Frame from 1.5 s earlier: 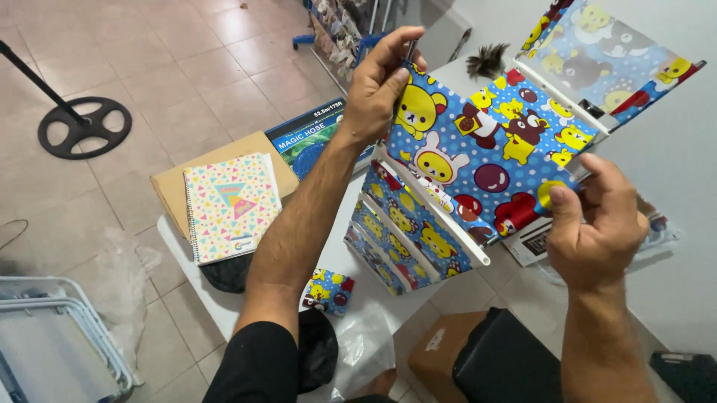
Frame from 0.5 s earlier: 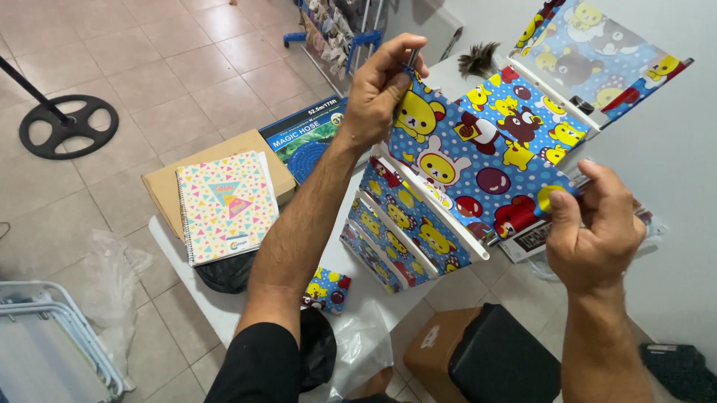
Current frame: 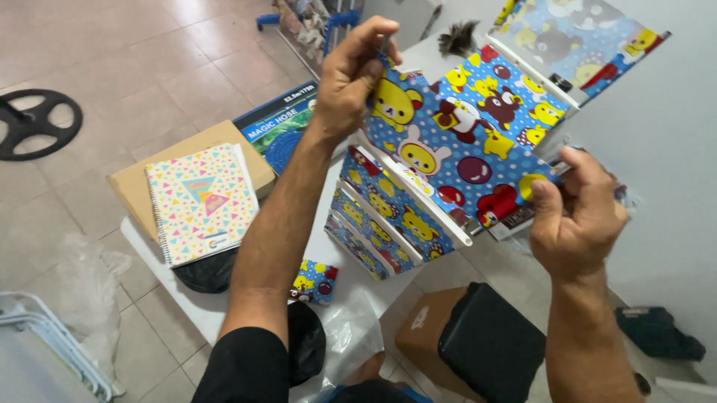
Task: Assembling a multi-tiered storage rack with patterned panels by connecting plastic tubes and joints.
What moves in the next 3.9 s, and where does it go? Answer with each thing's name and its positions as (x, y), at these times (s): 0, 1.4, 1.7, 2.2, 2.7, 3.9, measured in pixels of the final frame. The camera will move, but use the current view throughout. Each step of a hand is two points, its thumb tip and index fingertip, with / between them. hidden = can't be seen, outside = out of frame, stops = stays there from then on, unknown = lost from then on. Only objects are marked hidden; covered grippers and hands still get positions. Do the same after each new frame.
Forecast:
blue cartoon-print side panel with tubes: (450, 151) (445, 160) (441, 164) (439, 169) (444, 168) (450, 167)
left hand: (378, 60)/(389, 27) (378, 66)/(394, 42) (382, 62)/(397, 47) (378, 61)/(393, 49) (380, 61)/(397, 46) (395, 29)/(402, 20)
right hand: (537, 184)/(566, 156) (503, 225)/(543, 206) (505, 228)/(542, 210) (509, 232)/(547, 213) (509, 231)/(548, 215) (567, 196)/(547, 197)

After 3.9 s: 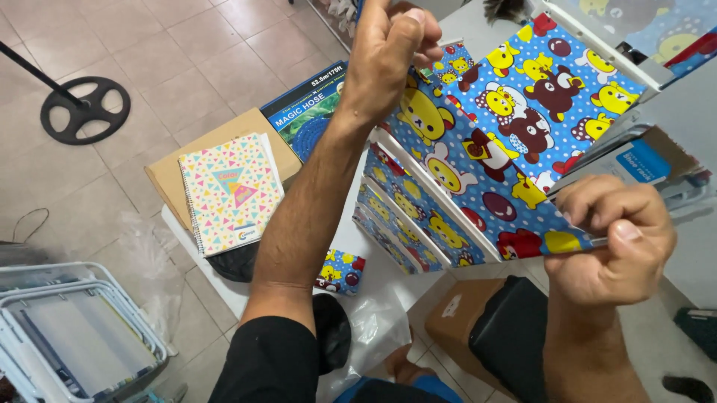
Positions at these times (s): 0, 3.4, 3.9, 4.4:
blue cartoon-print side panel with tubes: (476, 179) (510, 168) stops
left hand: (412, 19)/(424, 4) (551, 293)/(529, 279) outside outside

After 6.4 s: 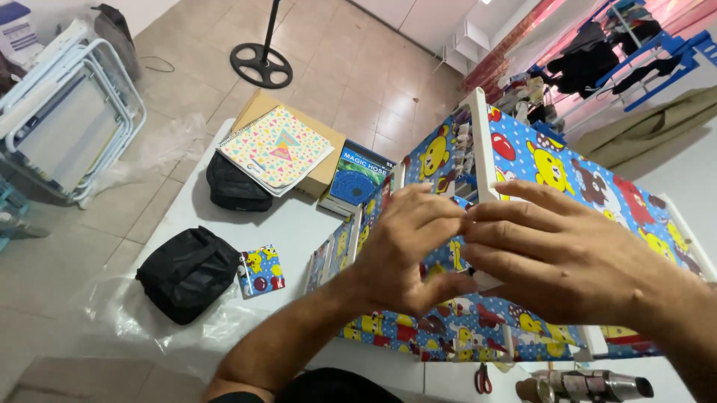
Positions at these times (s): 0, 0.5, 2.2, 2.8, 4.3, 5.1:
blue cartoon-print side panel with tubes: (431, 185) (423, 193) (685, 336) hidden hidden hidden
blue cartoon-print shelf panel with white end brackets: (577, 196) (572, 191) (659, 257) (609, 255) (701, 287) outside
blue cartoon-print side panel with tubes: (639, 291) (639, 291) (639, 291) (640, 299) (680, 309) (688, 293)
left hand: (472, 289)/(471, 231) (471, 285)/(466, 272) outside/(714, 205) (632, 187)/(602, 200) (715, 221)/(687, 203) outside
right hand: (476, 289)/(463, 254) (468, 259)/(466, 241) (641, 256)/(636, 243) (655, 219)/(637, 234) (674, 260)/(682, 246) outside

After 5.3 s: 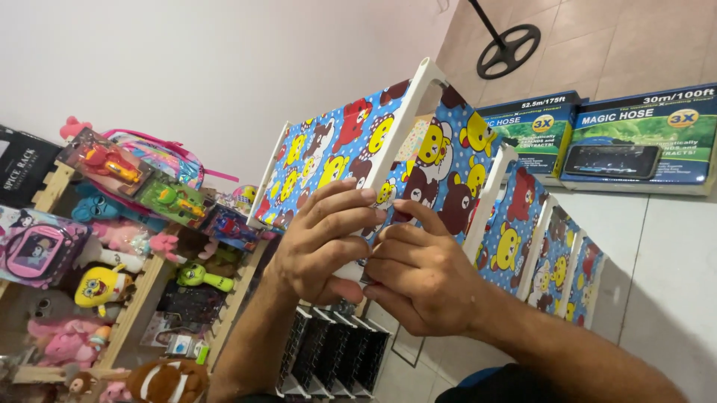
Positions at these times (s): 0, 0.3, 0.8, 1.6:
blue cartoon-print shelf panel with white end brackets: (330, 154) (331, 158) (313, 179) (313, 179)
blue cartoon-print side panel with tubes: (443, 177) (442, 179) (421, 205) (421, 205)
left hand: (352, 306)/(371, 250) (365, 304)/(379, 254) (280, 293)/(334, 197) (457, 89)/(431, 31)
right hand: (363, 282)/(371, 276) (360, 282)/(370, 277) (463, 223)/(460, 203) (644, 288)/(659, 285)

